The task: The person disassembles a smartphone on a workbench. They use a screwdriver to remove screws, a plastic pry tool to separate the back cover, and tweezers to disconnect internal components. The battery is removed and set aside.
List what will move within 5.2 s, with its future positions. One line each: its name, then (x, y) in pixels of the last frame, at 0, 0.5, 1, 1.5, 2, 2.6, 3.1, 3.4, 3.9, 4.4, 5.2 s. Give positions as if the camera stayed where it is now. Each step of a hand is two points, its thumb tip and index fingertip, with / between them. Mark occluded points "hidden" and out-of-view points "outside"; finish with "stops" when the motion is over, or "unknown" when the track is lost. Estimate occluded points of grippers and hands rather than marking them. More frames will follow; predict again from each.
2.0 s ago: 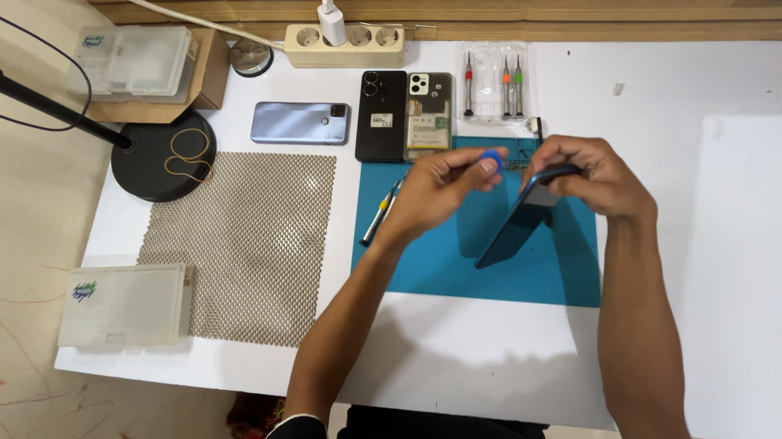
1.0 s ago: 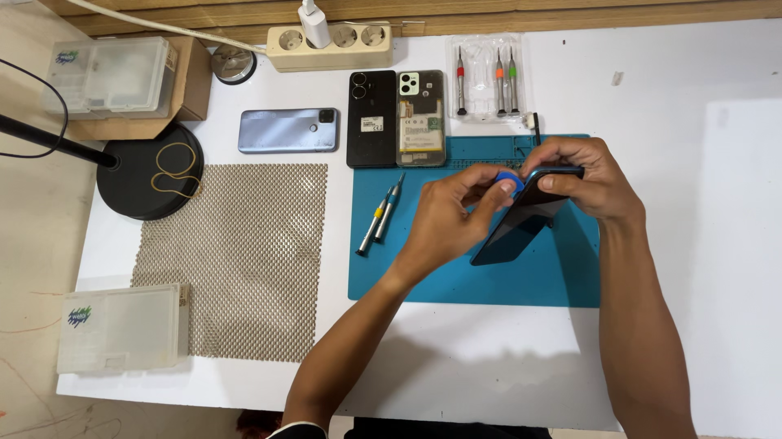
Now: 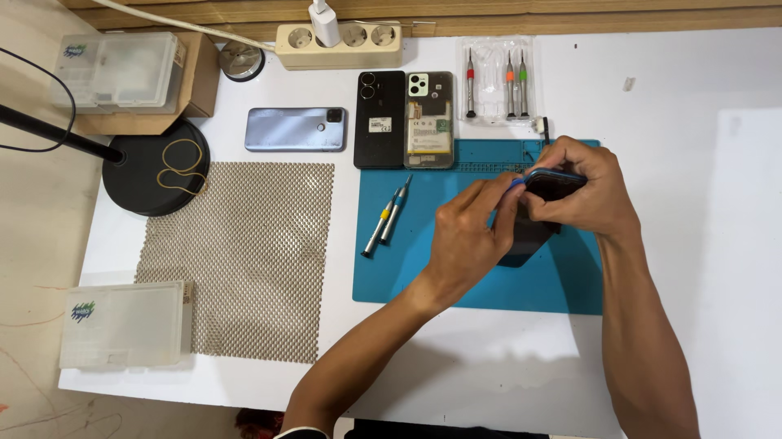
smartphone body with battery: (533, 227) (526, 227) (532, 226) (533, 223) (559, 233) (569, 239) (572, 238) (556, 231) (508, 219) (495, 233) (519, 253)
phone back cover, blue with black inside: (546, 177) (536, 177) (543, 172) (526, 202) (555, 213) (566, 219) (569, 217) (555, 211) (512, 205) (495, 227) (519, 245)
blue plastic pry pick: (517, 184) (502, 187) (505, 203) (483, 243) (492, 243) (498, 241) (498, 252) (480, 240) (433, 211) (451, 229) (487, 243)
left hand: (518, 191)/(516, 177) (504, 196)/(500, 182) (505, 210)/(499, 199) (485, 246)/(482, 239) (491, 248)/(492, 240) (497, 248)/(499, 238) (496, 253)/(500, 247) (488, 241)/(489, 236) (441, 216)/(442, 204) (455, 227)/(457, 217) (481, 245)/(495, 240)
right hand: (524, 194)/(540, 176) (515, 191)/(528, 179) (525, 180)/(538, 173) (538, 170)/(556, 169) (597, 186)/(612, 200) (622, 198)/(635, 211) (629, 202)/(639, 216) (625, 200)/(626, 214) (541, 231)/(548, 214) (498, 240)/(517, 234) (554, 264)/(494, 216)

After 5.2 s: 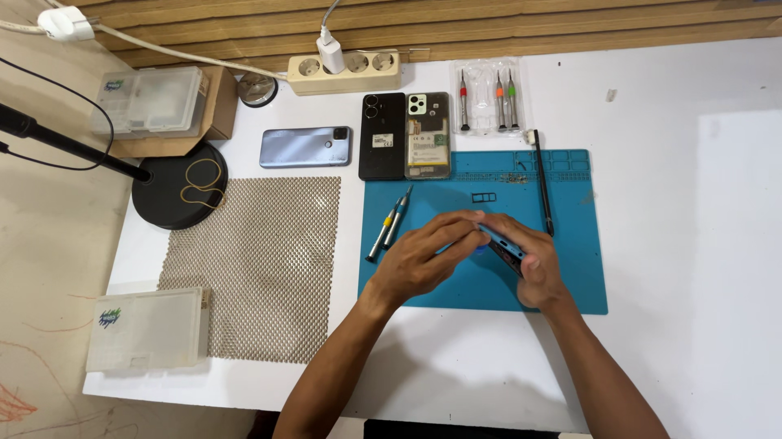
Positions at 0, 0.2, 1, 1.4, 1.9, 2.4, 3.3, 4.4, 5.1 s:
smartphone body with battery: (503, 249) (507, 248) (507, 242) (521, 241) (512, 252) (520, 257) (531, 233) (539, 227) (547, 222)
phone back cover, blue with black inside: (503, 241) (507, 238) (507, 233) (523, 231) (515, 245) (517, 249) (532, 222) (540, 208) (546, 198)
blue plastic pry pick: (472, 239) (481, 242) (464, 222) (480, 220) (475, 234) (493, 258) (474, 229) (471, 212) (469, 202)
left hand: (468, 242)/(479, 236) (473, 238)/(478, 230) (470, 227)/(470, 215) (486, 225)/(489, 216) (482, 235)/(485, 227) (500, 254)/(498, 248) (479, 233)/(478, 223) (470, 217)/(472, 204) (475, 206)/(475, 197)
right hand: (534, 256)/(483, 218) (540, 253)/(488, 218) (546, 245)/(501, 231) (565, 244)/(521, 241) (552, 266)/(502, 231) (554, 249)/(511, 235) (583, 223)/(547, 232) (613, 211)/(576, 238) (625, 199)/(581, 222)

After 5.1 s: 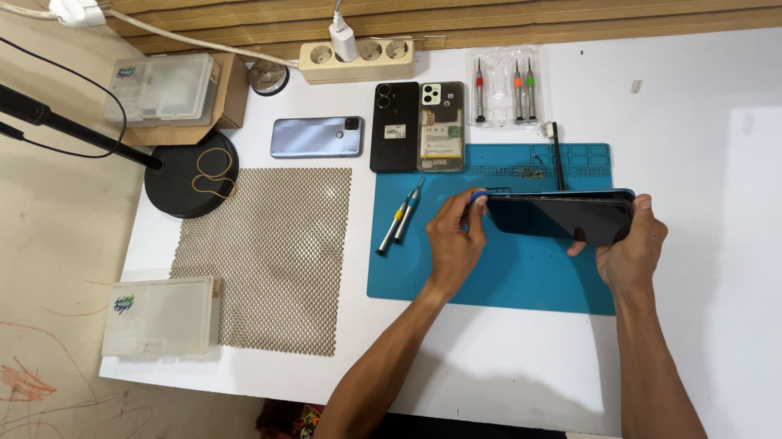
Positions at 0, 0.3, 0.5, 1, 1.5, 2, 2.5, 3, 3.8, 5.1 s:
smartphone body with battery: (560, 218) (559, 215) (560, 209) (567, 198) (478, 213) (454, 207) (471, 234) (483, 233) (464, 222) (464, 222)
phone back cover, blue with black inside: (560, 194) (560, 190) (560, 183) (574, 173) (511, 198) (545, 178) (626, 191) (606, 187) (577, 172) (577, 172)
blue plastic pry pick: (479, 196) (479, 204) (478, 203) (448, 193) (442, 187) stops
silver screwdriver with yellow grip: (395, 222) (395, 222) (395, 222) (395, 222) (395, 222) (395, 222) (395, 222) (395, 222) (395, 222) (398, 194)
left hand: (485, 200)/(485, 191) (488, 205)/(489, 201) (485, 210)/(486, 204) (467, 203)/(450, 181) (480, 231)/(458, 173) (460, 206)/(463, 185) (468, 238)/(482, 213) (475, 242)/(500, 197) (407, 257)/(393, 218) (401, 233)/(397, 225)
right hand: (644, 197)/(596, 220) (643, 192)/(592, 205) (648, 182)/(591, 193) (659, 196)/(593, 195) (535, 237)/(550, 206) (558, 217)/(585, 182) (635, 209)/(655, 183) (615, 202)/(634, 186) (551, 203)/(557, 182) (497, 271)/(522, 196)

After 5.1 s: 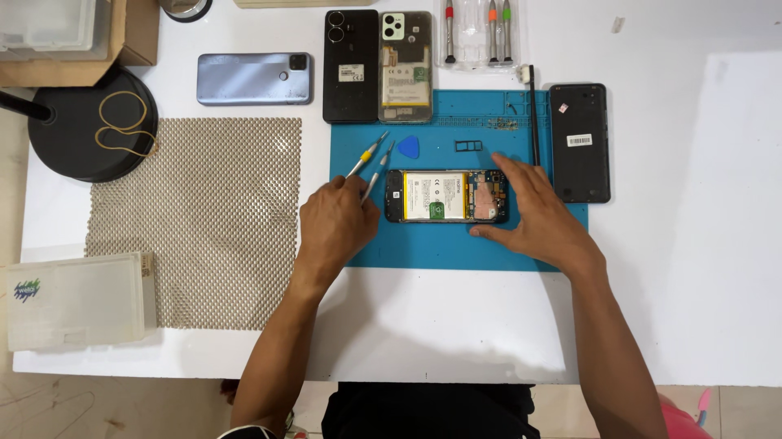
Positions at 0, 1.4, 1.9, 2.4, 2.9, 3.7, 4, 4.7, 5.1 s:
silver screwdriver with blue grip: (379, 169) (367, 161) (383, 165) (398, 172) (401, 176) (401, 180) (402, 179) (389, 171) (358, 165)
left hand: (364, 201)/(358, 191) (386, 183)/(355, 133) (395, 187)/(383, 137) (407, 192)/(403, 151) (411, 190)/(409, 151) (403, 182)/(409, 163) (402, 182)/(407, 162) (407, 182)/(382, 136) (381, 178)/(324, 129)
right hand: (472, 241)/(498, 156) (426, 240)/(451, 169) (428, 235)/(449, 174) (435, 236)/(452, 177) (434, 237)/(457, 172) (435, 237)/(455, 174) (435, 237)/(454, 174) (435, 236)/(453, 179) (425, 232)/(435, 184)

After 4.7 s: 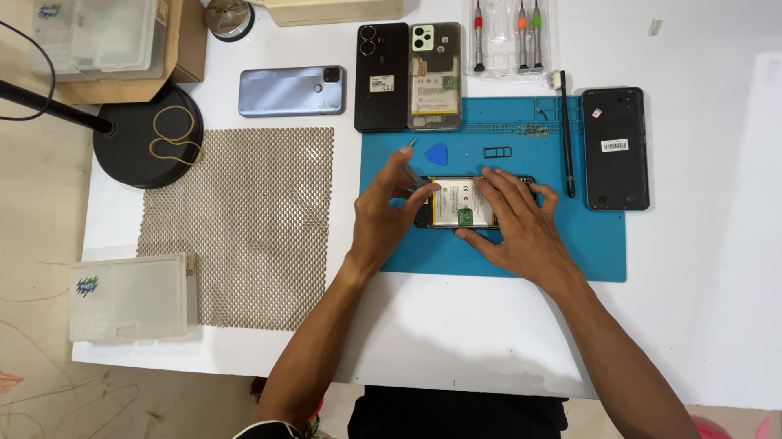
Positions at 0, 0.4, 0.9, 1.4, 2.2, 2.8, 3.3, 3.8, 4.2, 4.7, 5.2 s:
silver screwdriver with blue grip: (413, 176) (386, 170) (378, 168) (366, 165) (410, 188) (419, 194) (416, 193) (416, 193) (416, 191) (422, 196) (422, 198)
left hand: (432, 188)/(409, 144) (408, 184)/(355, 138) (398, 180)/(343, 139) (390, 177)/(337, 134) (419, 206)/(409, 159) (425, 207)/(419, 176) (410, 197)/(414, 179) (408, 195)/(413, 178) (407, 195)/(412, 177) (431, 214)/(424, 171) (423, 214)/(423, 171)
right hand: (460, 242)/(479, 186) (450, 237)/(460, 191) (425, 202)/(430, 195) (460, 164)/(459, 155) (439, 196)/(433, 180) (427, 222)/(431, 172) (416, 217)/(433, 175) (412, 224)/(430, 176) (412, 228)/(431, 175) stops

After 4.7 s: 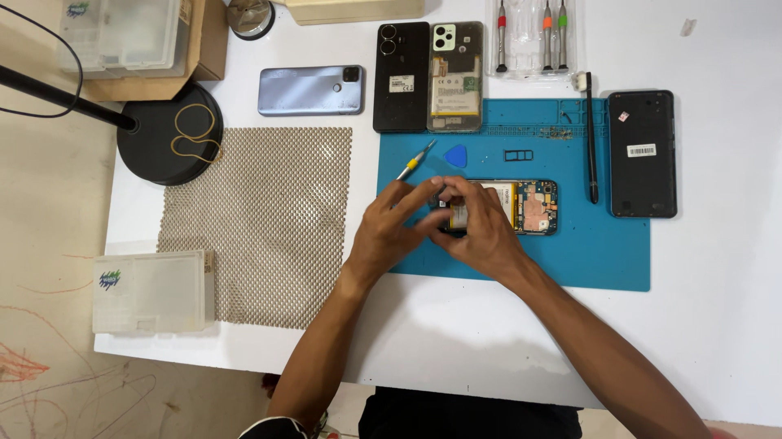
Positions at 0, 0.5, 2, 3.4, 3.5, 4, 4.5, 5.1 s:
silver screwdriver with blue grip: (437, 200) (438, 202) (409, 182) (442, 220) (438, 217) (444, 217) stops
left hand: (446, 218)/(441, 175) (438, 217)/(439, 175) (427, 196)/(390, 149) (441, 236)/(450, 203) (446, 231)/(447, 194) (447, 240)/(448, 203) stops
right hand: (431, 234)/(446, 179) (432, 232)/(447, 178) (443, 223)/(440, 198) (445, 240)/(450, 190) (443, 249)/(452, 196) (445, 234)/(462, 196) (456, 245)/(447, 207) (446, 244)/(448, 220)

